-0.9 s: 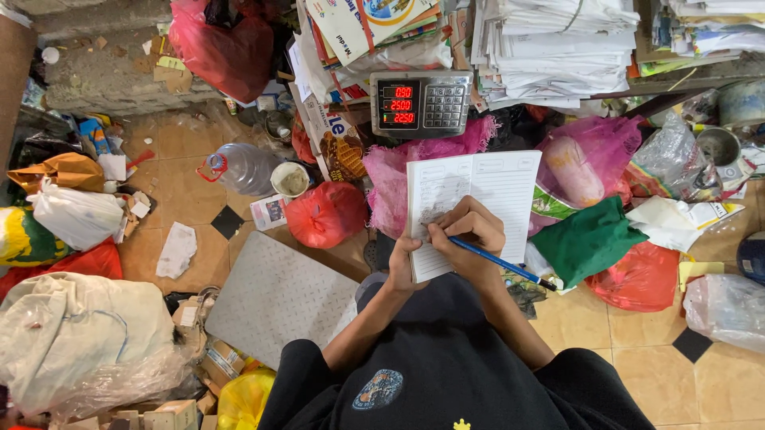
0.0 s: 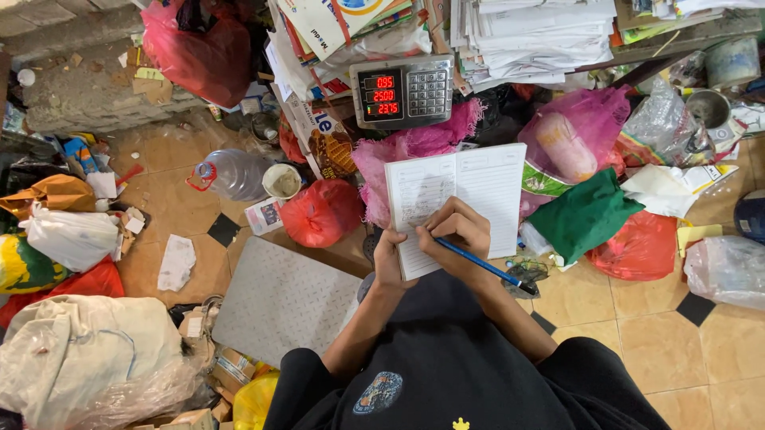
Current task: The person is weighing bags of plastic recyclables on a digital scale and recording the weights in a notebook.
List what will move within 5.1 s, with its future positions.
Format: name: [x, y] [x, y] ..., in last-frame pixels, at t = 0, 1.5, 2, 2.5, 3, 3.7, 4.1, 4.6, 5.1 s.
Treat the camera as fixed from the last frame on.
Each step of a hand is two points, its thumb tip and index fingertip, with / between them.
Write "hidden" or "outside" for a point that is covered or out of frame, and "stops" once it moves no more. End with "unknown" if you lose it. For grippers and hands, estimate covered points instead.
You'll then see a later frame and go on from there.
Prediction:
blue pencil with black end: [478, 260] [487, 258] [491, 261] [489, 263] [492, 260] [491, 254] [494, 255] [500, 256] [518, 255]
left hand: [401, 234]/[416, 205] [411, 235]/[423, 202] [412, 242]/[425, 208] [411, 241]/[425, 211] [413, 240]/[427, 210] [419, 239]/[427, 205] [420, 240]/[427, 204] [420, 240]/[427, 203] [411, 234]/[427, 209]
right hand: [417, 228]/[436, 234] [430, 223]/[449, 233] [433, 228]/[453, 239] [432, 228]/[452, 239] [437, 224]/[457, 235] [436, 219]/[454, 230] [443, 217]/[462, 229] [450, 217]/[468, 231] [466, 215]/[483, 232]

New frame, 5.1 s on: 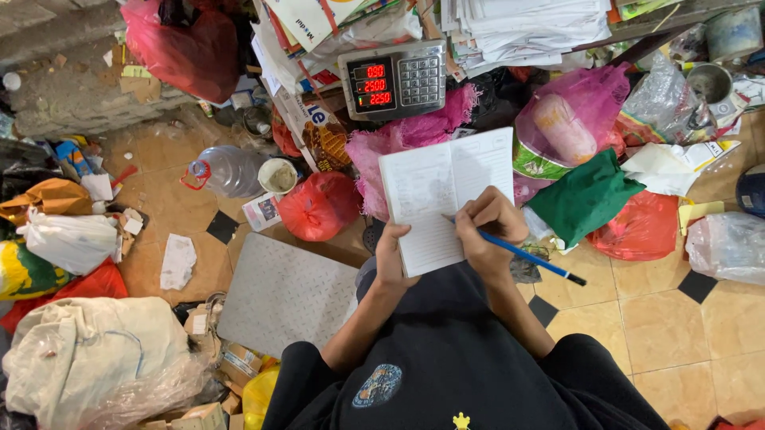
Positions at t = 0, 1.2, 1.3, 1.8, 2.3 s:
blue pencil with black end: [514, 250] [496, 252] [499, 251] [499, 250] [513, 250]
right hand: [460, 210]/[478, 227] [441, 216]/[461, 228] [443, 215]/[464, 229] [445, 213]/[465, 228] [464, 211]/[480, 226]

